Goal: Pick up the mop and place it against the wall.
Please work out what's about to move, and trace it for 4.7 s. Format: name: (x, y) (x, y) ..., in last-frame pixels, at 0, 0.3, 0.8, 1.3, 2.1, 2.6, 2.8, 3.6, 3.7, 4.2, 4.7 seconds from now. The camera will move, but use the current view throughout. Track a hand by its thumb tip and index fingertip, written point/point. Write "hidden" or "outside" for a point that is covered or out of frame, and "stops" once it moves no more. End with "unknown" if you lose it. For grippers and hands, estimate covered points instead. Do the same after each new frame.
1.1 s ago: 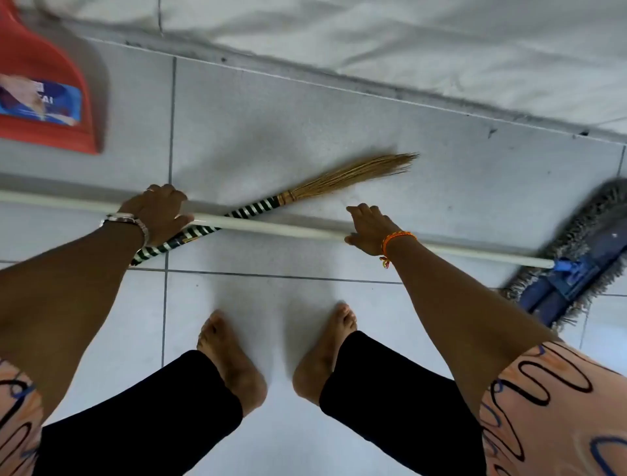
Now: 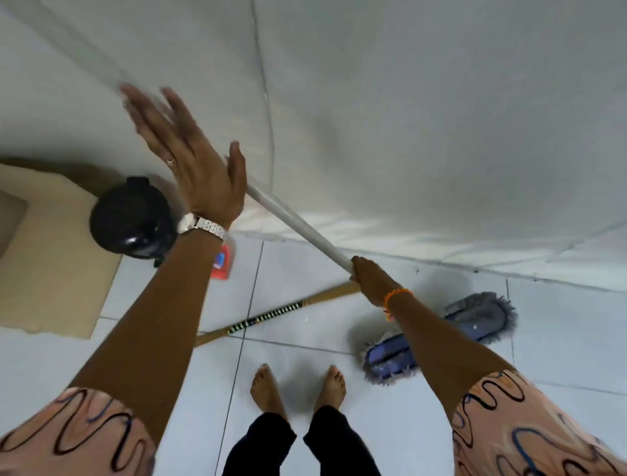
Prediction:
blue dust mop with white handle: (343, 262) (285, 243) outside outside outside outside outside outside outside outside (94, 250)
left hand: (233, 136)/(159, 105) outside unknown
right hand: (355, 276)/(353, 272) (303, 253)/(302, 256) (18, 266)/(28, 259) outside outside outside outside outside outside outside outside/(27, 324)

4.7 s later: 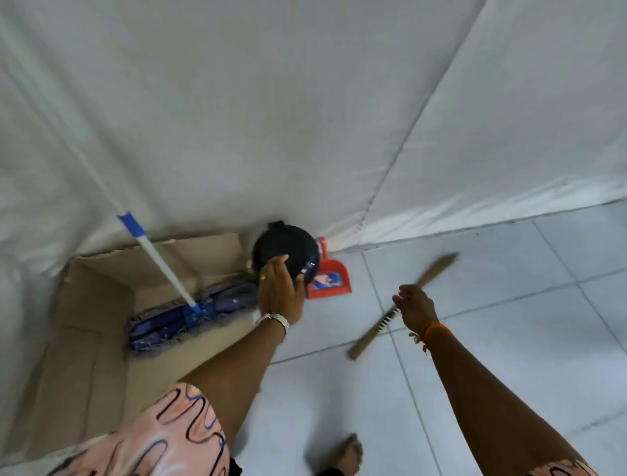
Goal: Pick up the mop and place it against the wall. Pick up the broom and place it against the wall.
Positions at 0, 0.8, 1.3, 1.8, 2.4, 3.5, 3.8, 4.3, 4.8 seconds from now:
straw broom with striped handle: (392, 314) (392, 314) (392, 314) (399, 302) (405, 292) (448, 180) (344, 228) (123, 241) outside
left hand: (300, 280)/(288, 261) (406, 279)/(383, 271) (406, 300)/(387, 293) (386, 325)/(375, 317) (393, 307)/(389, 300) (465, 125)/(474, 99) (362, 159)/(376, 130) (48, 162)/(42, 138) outside
right hand: (394, 300)/(400, 293) (511, 280)/(506, 261) (464, 277)/(455, 261) (421, 295)/(409, 286) (420, 280)/(418, 281) (437, 232)/(425, 223) (351, 291)/(337, 273) (167, 306)/(159, 294) (34, 290)/(39, 277)

